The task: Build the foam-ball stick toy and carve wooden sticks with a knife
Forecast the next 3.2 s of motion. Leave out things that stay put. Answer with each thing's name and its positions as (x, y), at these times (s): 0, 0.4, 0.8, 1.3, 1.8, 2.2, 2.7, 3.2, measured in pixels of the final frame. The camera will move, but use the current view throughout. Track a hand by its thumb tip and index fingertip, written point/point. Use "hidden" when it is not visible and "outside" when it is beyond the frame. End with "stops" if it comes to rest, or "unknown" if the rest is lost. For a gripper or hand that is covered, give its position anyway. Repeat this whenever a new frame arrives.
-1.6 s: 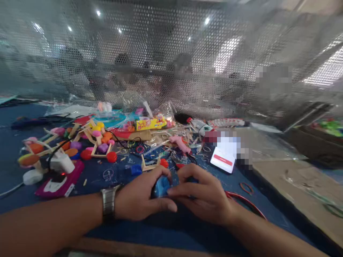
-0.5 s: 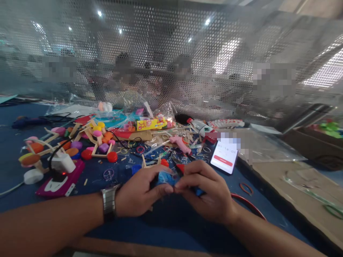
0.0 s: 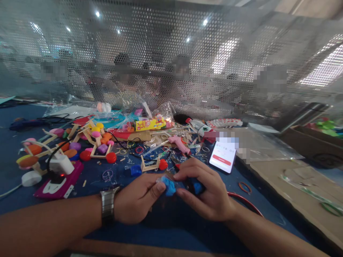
small clear bag of blue foam clay: (168, 186) (175, 181) (173, 195) (176, 182) (174, 183) (172, 182) (144, 130) (145, 145)
light blue foam clay ball: (197, 187) hidden hidden hidden hidden hidden hidden (184, 167)
left hand: (170, 181)/(168, 200) (166, 180)/(162, 185) (171, 189)/(168, 198) (164, 179)/(162, 194) (165, 181)/(161, 195) (159, 179)/(157, 192) (139, 126)/(137, 135) (140, 137)/(144, 134)
right hand: (177, 187)/(174, 181) (185, 179)/(185, 183) (178, 190)/(180, 196) (190, 175)/(188, 182) (182, 179)/(183, 185) (191, 176)/(185, 172) (178, 162)/(173, 168) (175, 165)/(170, 164)

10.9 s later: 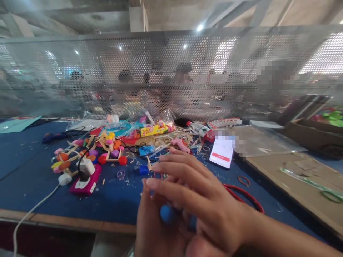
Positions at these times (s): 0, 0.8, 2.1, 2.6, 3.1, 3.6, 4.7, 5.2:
light blue foam clay ball: (167, 213) (182, 146) (172, 156) (178, 148) (181, 144) (176, 152) (169, 160) (170, 162)
wooden stick toy frame with red and blue wheels: (152, 168) (152, 168) (163, 171) (163, 166) (160, 166) (158, 155) (159, 159) (159, 158)
right hand: outside/(147, 187) (177, 154)/(174, 142) (172, 161)/(170, 153) (178, 149)/(175, 138) (182, 143)/(177, 139) (174, 155)/(173, 148) (173, 162)/(175, 161) (172, 164)/(174, 159)

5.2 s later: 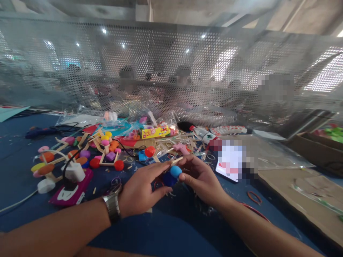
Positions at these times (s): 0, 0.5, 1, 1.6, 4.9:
light blue foam clay ball: (176, 172) (176, 173) (174, 170) (175, 174) (171, 164)
wooden stick toy frame with red and blue wheels: (162, 165) (162, 165) (162, 165) (168, 162) (159, 157)
left hand: (172, 189)/(176, 164) (172, 190)/(180, 165) (171, 187)/(177, 163) (169, 185)/(183, 165) (166, 178)/(171, 157)
right hand: (179, 176)/(180, 167) (178, 176)/(176, 166) (180, 175)/(177, 165) (188, 177)/(176, 170) (195, 245)/(207, 247)

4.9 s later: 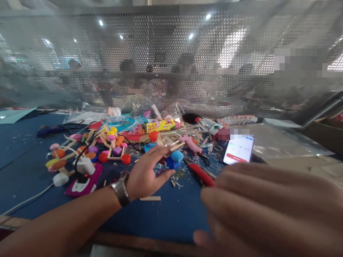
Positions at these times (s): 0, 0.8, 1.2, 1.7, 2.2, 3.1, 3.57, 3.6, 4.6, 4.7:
light blue foam clay ball: (177, 156) (180, 160) (184, 147) (189, 145) (188, 145) (181, 150) stops
wooden stick toy frame with red and blue wheels: (165, 148) (167, 151) (168, 147) (170, 148) (171, 152) (170, 164) stops
left hand: (173, 169)/(177, 149) (173, 170)/(183, 151) (174, 175)/(184, 148) (172, 160)/(165, 158) (160, 150)/(157, 143) (167, 149)/(167, 163) (174, 162)/(169, 167) (174, 161)/(169, 166) (157, 139)/(155, 147) (162, 145)/(159, 149)
right hand: (204, 229)/(216, 231) (170, 175)/(176, 142) (176, 160)/(179, 145) (181, 158)/(183, 141) (185, 156)/(183, 138) (186, 160)/(179, 140) stops

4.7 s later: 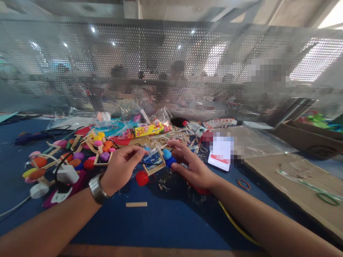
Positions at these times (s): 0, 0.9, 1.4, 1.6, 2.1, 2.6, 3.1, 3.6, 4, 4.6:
light blue foam clay ball: (167, 154) (162, 160) (162, 159) (165, 155) (166, 152) (179, 138) (174, 143) (183, 135) (182, 135) (177, 139)
wooden stick toy frame with red and blue wheels: (155, 168) (153, 174) (155, 175) (156, 171) (157, 169) (166, 149) (161, 154) (170, 141) (170, 142) (164, 151)
left hand: (148, 150)/(147, 154) (153, 160)/(152, 163) (152, 161)/(152, 164) (153, 161)/(151, 165) (141, 143)/(136, 154) (145, 153)/(144, 150) (159, 165)/(154, 163) (168, 236)/(177, 235) (162, 192)/(168, 194) (147, 158)/(150, 149)
right hand: (171, 163)/(166, 144) (167, 170)/(163, 149) (169, 165)/(165, 148) (171, 163)/(166, 146) (173, 160)/(168, 145) (181, 147)/(180, 136) (175, 152)/(174, 141) (183, 143)/(183, 136) (182, 143)/(181, 137) (179, 149)/(176, 141)

